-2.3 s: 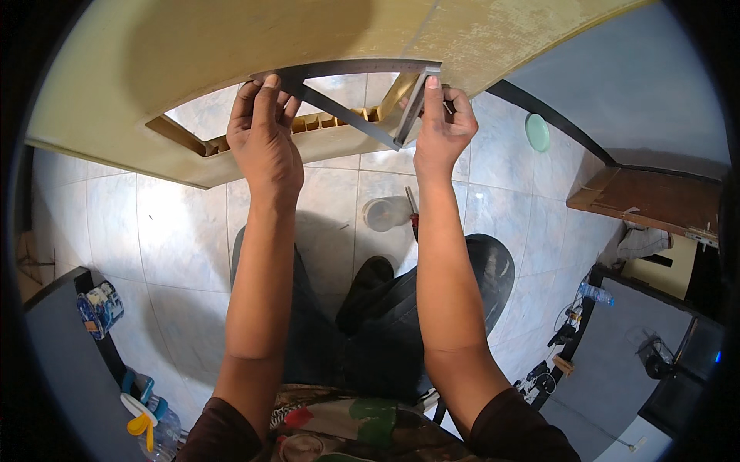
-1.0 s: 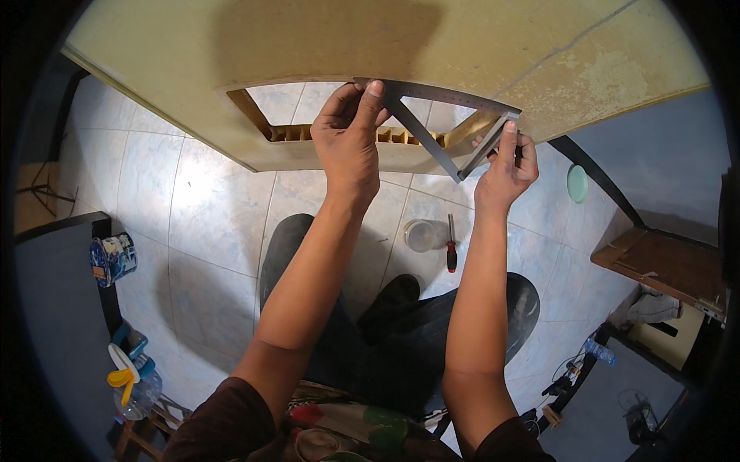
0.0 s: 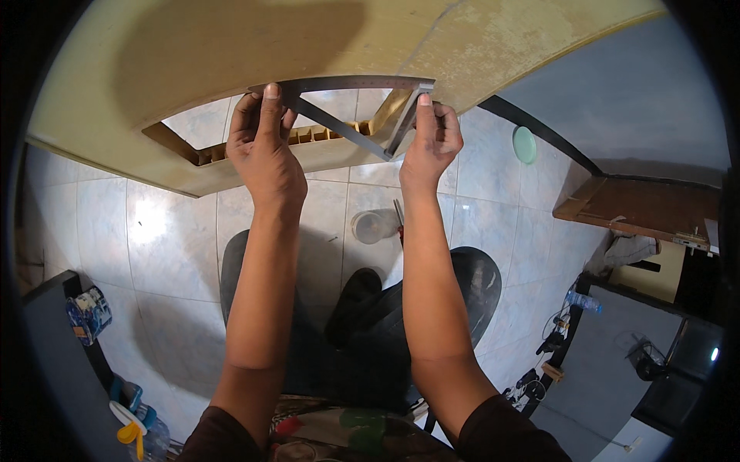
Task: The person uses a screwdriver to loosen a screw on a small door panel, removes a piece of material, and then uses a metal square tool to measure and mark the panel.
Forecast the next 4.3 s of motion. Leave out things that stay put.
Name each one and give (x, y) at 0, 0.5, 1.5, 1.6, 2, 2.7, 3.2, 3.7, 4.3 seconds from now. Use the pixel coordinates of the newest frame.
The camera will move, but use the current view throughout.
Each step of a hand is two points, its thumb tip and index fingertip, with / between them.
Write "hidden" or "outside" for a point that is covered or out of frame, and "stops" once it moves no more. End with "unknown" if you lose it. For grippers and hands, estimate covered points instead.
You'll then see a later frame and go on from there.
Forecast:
metal triangle square ruler: (356, 106) (356, 107) (360, 109) (359, 109) (357, 109) (359, 110) (362, 111) (351, 114) (330, 116)
red and black screwdriver: (400, 222) (400, 222) (400, 222) (400, 222) (400, 222) (400, 222) (464, 226) (370, 178) (325, 118)
left hand: (269, 92)/(265, 88) (269, 91)/(266, 90) (274, 86)/(272, 87) (276, 84)/(272, 87) (274, 86)/(274, 87) (274, 86)/(266, 86) (275, 87)/(269, 86) (276, 85)/(277, 86) (284, 84)/(285, 83)
right hand: (426, 99)/(423, 116) (426, 99)/(422, 117) (429, 96)/(421, 108) (434, 95)/(426, 107) (442, 95)/(450, 100) (422, 247)/(427, 242) (465, 242)/(472, 241) (401, 208)/(389, 148) (329, 138)/(322, 100)

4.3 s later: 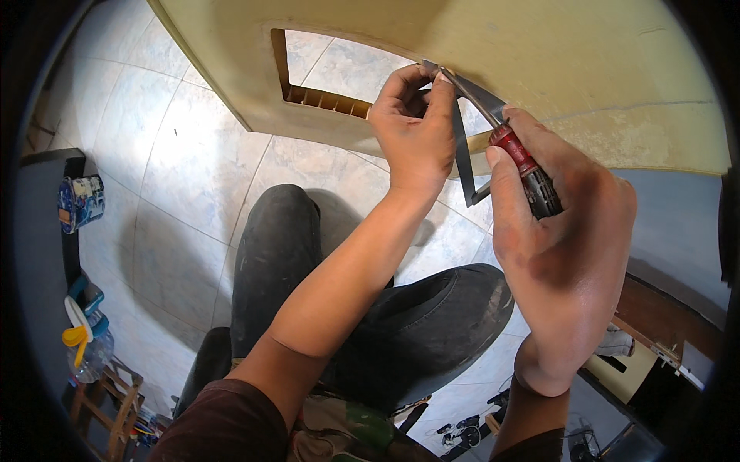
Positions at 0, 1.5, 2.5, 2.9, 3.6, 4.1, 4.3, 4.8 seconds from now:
metal triangle square ruler: (472, 127) (471, 121) (470, 120) (470, 120) (470, 119) (469, 118) (468, 118) (484, 142)
red and black screwdriver: (504, 139) (482, 124) (479, 115) (484, 121) (490, 121) (493, 123) (498, 126) (627, 239)
right hand: (516, 163)/(525, 129) (505, 150)/(516, 122) (504, 166)/(521, 117) (513, 153)/(519, 121) (510, 160)/(525, 116) (504, 163)/(526, 121) (512, 155)/(525, 129) (623, 268)/(634, 242)

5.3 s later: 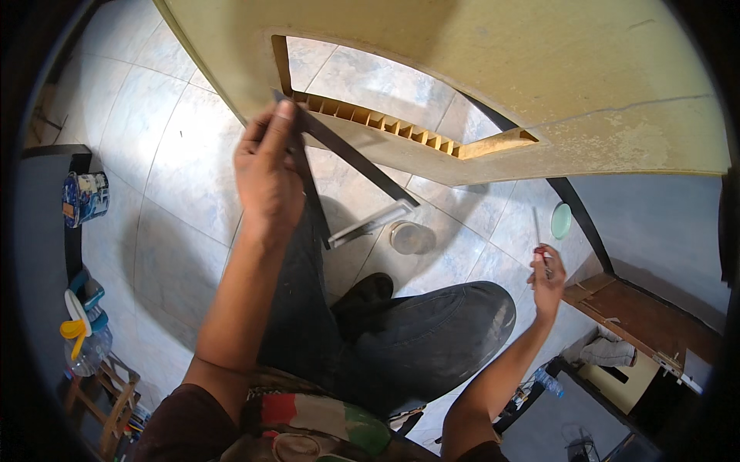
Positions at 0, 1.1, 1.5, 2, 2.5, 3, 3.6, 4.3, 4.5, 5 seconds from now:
metal triangle square ruler: (340, 182) (350, 105) (354, 99) (344, 86) (346, 86) (347, 83) (345, 82) (343, 89) stops
red and black screwdriver: (540, 247) (446, 270) stops
left hand: (282, 108)/(293, 107) (244, 57)/(263, 53) (250, 51)/(256, 48) (244, 45)/(239, 42) (240, 51)/(239, 45) (253, 53)/(239, 49) (253, 50)/(241, 49) (254, 49)/(244, 47) (253, 50)/(246, 50) (247, 48)/(249, 49)
right hand: (537, 255)/(537, 248) (444, 185)/(460, 146) (413, 119)/(415, 126) (408, 108)/(410, 116) (408, 106)/(409, 114) (410, 105)/(410, 113) (410, 105)/(410, 115) stops

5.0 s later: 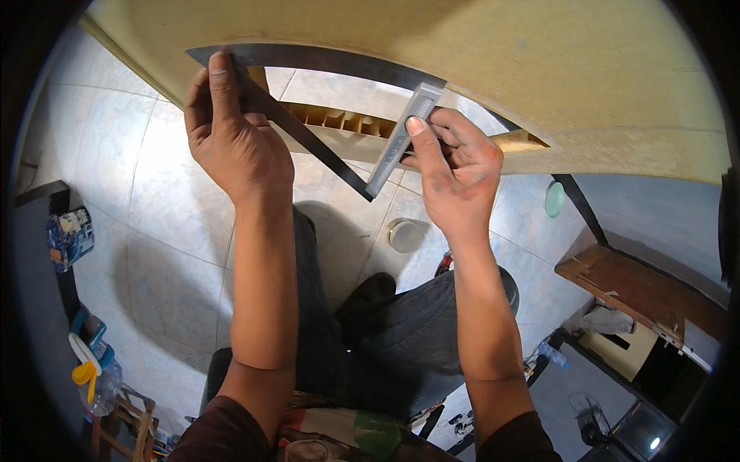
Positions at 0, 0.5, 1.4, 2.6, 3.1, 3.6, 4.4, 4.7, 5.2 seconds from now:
metal triangle square ruler: (338, 104) (336, 102) (332, 100) (327, 104) (203, 246) (415, 228) (317, 168) (383, 174) (384, 215)
red and black screwdriver: (445, 263) (445, 263) (445, 263) (445, 263) (445, 263) (445, 263) (465, 270) (468, 279) (468, 279)
left hand: (213, 67)/(217, 65) (221, 63)/(223, 63) (218, 67)/(231, 61) (204, 74)/(225, 70) (53, 265)/(54, 227) (411, 220)/(406, 202) (314, 167)/(309, 156) (372, 168)/(364, 151) (367, 204)/(355, 176)
right hand: (414, 122)/(413, 132) (417, 120)/(415, 126) (419, 120)/(417, 124) (416, 123)/(416, 131) (463, 270)/(464, 205) (452, 308)/(466, 307) (439, 275)/(454, 276) (403, 306)/(426, 304) (381, 288)/(410, 293)

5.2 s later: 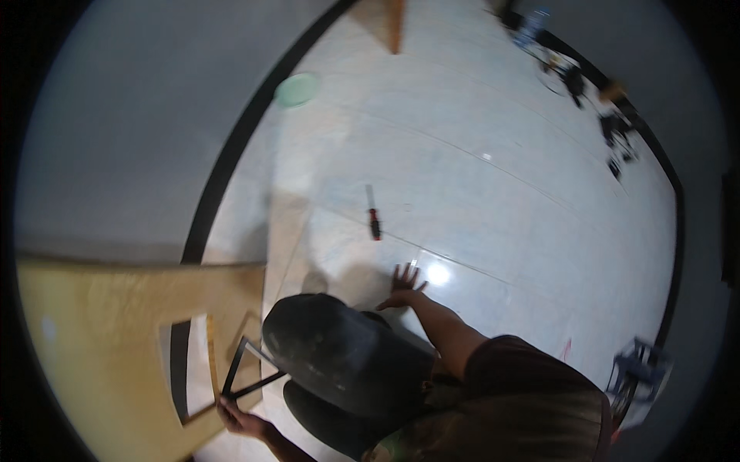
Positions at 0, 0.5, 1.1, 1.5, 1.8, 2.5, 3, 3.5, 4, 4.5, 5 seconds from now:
metal triangle square ruler: (247, 370) (255, 380) (263, 407) (264, 398) (298, 360) (266, 387) (226, 400) (213, 346) (198, 338) stops
left hand: (221, 401)/(219, 395) (226, 410)/(228, 402) (248, 427)/(248, 421) (250, 410)/(253, 404) (268, 355)/(272, 355) (240, 405)/(244, 399) (189, 396)/(188, 387) (176, 342)/(177, 338) (167, 334)/(162, 333) stops
right hand: (376, 309)/(399, 266) (398, 296)/(407, 259) (408, 275)/(397, 245) (405, 278)/(401, 250) (409, 288)/(412, 265) (414, 272)/(419, 257) (260, 272)/(269, 267) (230, 324)/(230, 328) (216, 324)/(214, 330) (217, 333)/(220, 328) (218, 333)/(221, 332)

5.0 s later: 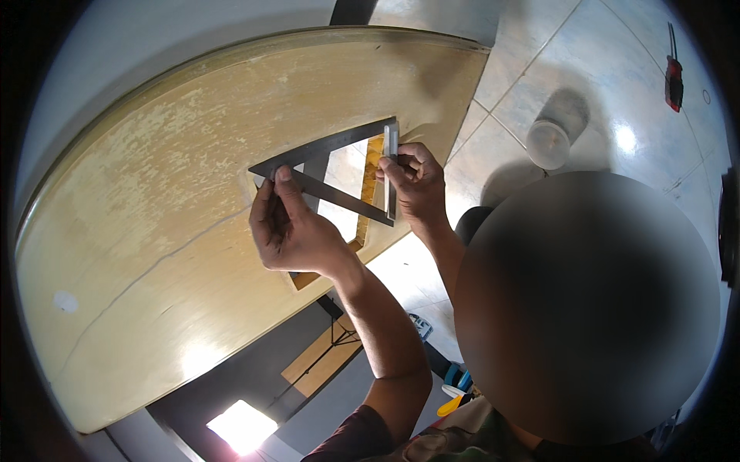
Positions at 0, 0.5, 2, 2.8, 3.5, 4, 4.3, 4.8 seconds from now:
metal triangle square ruler: (342, 171) (343, 169) (348, 171) (357, 177) (350, 172) stops
right hand: (385, 159)/(391, 153) (383, 160)/(389, 155) (387, 163)/(387, 167) (395, 160)/(402, 164) (394, 160)/(400, 168) (396, 161)/(400, 170) (395, 161)/(402, 169) (399, 160)/(406, 169)

